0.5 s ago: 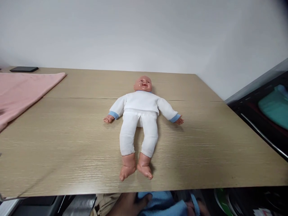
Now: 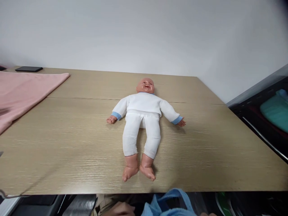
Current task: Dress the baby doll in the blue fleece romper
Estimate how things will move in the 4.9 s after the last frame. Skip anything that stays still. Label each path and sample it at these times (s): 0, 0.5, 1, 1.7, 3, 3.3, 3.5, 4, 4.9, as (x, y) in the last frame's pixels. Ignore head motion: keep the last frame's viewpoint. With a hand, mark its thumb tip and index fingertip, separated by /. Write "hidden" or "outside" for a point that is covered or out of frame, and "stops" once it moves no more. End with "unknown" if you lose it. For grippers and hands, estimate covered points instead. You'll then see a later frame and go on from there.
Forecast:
blue fleece romper: (165, 202) (167, 195) (173, 178) (149, 167) (148, 173) (150, 169) (152, 168) (147, 161) (152, 157)

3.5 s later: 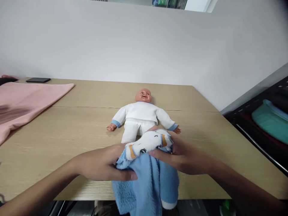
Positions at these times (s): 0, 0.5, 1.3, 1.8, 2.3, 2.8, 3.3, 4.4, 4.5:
blue fleece romper: (146, 171) (141, 164) (145, 161) (142, 150) (142, 153) (143, 152) (143, 154) (135, 179) (132, 179)
left hand: (134, 182)/(143, 162) (126, 142)/(134, 140) (135, 185)/(140, 163) (137, 148)/(142, 144) (125, 162)/(131, 161) (133, 155)/(134, 135) (135, 152)/(138, 139) (133, 190)/(136, 177) (127, 187)/(132, 171)
right hand: (148, 159)/(144, 150) (151, 177)/(141, 161) (145, 150)/(138, 145) (146, 157)/(135, 142) unknown

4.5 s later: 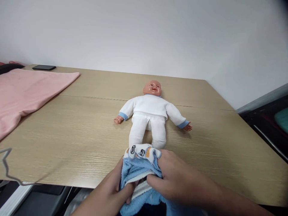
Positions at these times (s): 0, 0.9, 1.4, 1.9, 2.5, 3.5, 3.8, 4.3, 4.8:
blue fleece romper: (141, 175) (141, 169) (141, 166) (143, 161) (145, 155) (154, 163) (163, 157) (163, 154) (161, 152)
left hand: (136, 183)/(140, 167) (127, 166)/(134, 151) (127, 159)/(126, 150) (130, 154)/(129, 139) (131, 150)/(124, 148) (150, 153)/(151, 130) (167, 151)/(157, 145) (155, 144)/(160, 142) (157, 148)/(165, 145)
right hand: (151, 176)/(151, 176) (145, 169)/(137, 157) (144, 167)/(134, 152) (143, 159)/(140, 151) (141, 162)/(138, 143) unknown

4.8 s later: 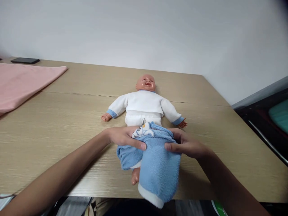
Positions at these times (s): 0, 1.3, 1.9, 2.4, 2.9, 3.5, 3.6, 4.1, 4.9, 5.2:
blue fleece romper: (153, 154) (151, 144) (156, 158) (155, 169) (153, 164) (154, 152) (153, 152) (154, 148) (149, 148) (145, 141)
left hand: (148, 150)/(158, 146) (154, 169)/(162, 150) (152, 155)/(158, 148) (148, 171)/(156, 151) (153, 167)/(160, 145) (154, 161)/(154, 153) (156, 161)/(154, 153) (160, 155)/(160, 140) (128, 156)/(125, 154) (125, 140)/(125, 137)
right hand: (164, 150)/(153, 142) (157, 159)/(157, 151) (168, 160)/(167, 162) (168, 171)/(160, 153) (165, 177)/(168, 165) (168, 158)/(171, 151) (167, 157)/(170, 151) (178, 147)/(173, 142) (166, 129)/(166, 131) (157, 128)/(159, 126)

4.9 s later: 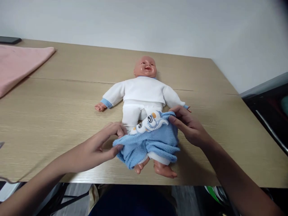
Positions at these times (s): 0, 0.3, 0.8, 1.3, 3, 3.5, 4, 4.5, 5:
baby doll in white outfit: (144, 100) (144, 100) (144, 100) (144, 100) (147, 105) (143, 104) stops
blue fleece romper: (148, 139) (144, 131) (145, 124) (142, 118) (148, 121) (142, 122) stops
left hand: (125, 147)/(123, 145) (122, 130)/(122, 127) (130, 121)/(128, 119) (126, 99)/(123, 99) (127, 105)/(127, 106) (116, 106)/(118, 106) (122, 95)/(123, 102) (126, 90)/(123, 93) (124, 94)/(121, 98)
right hand: (168, 119)/(168, 121) (158, 118)/(160, 116) (159, 106)/(160, 107) (159, 98)/(160, 99) (176, 109)/(173, 116) (171, 98)/(170, 102) (160, 98)/(161, 103) (162, 99)/(161, 103) (163, 101)/(162, 107)

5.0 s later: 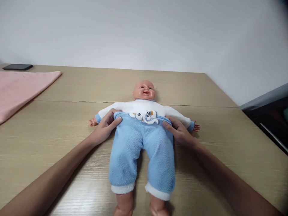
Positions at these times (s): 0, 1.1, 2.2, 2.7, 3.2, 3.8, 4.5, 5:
blue fleece romper: (143, 145) (142, 144) (133, 139) (130, 134) (135, 142) (140, 143) stops
left hand: (123, 117)/(121, 119) (114, 112)/(116, 116) (115, 114)/(117, 117) (116, 122)/(117, 120) (109, 109)/(110, 112) (117, 101)/(117, 104) (126, 100)/(126, 103) (124, 110)/(123, 104)
right hand: (162, 122)/(162, 126) (166, 118)/(166, 116) (111, 110)/(105, 109) (115, 103)/(104, 100) (122, 113)/(114, 115) (122, 101)/(123, 105) (126, 99)/(126, 100) (127, 103)/(133, 104)

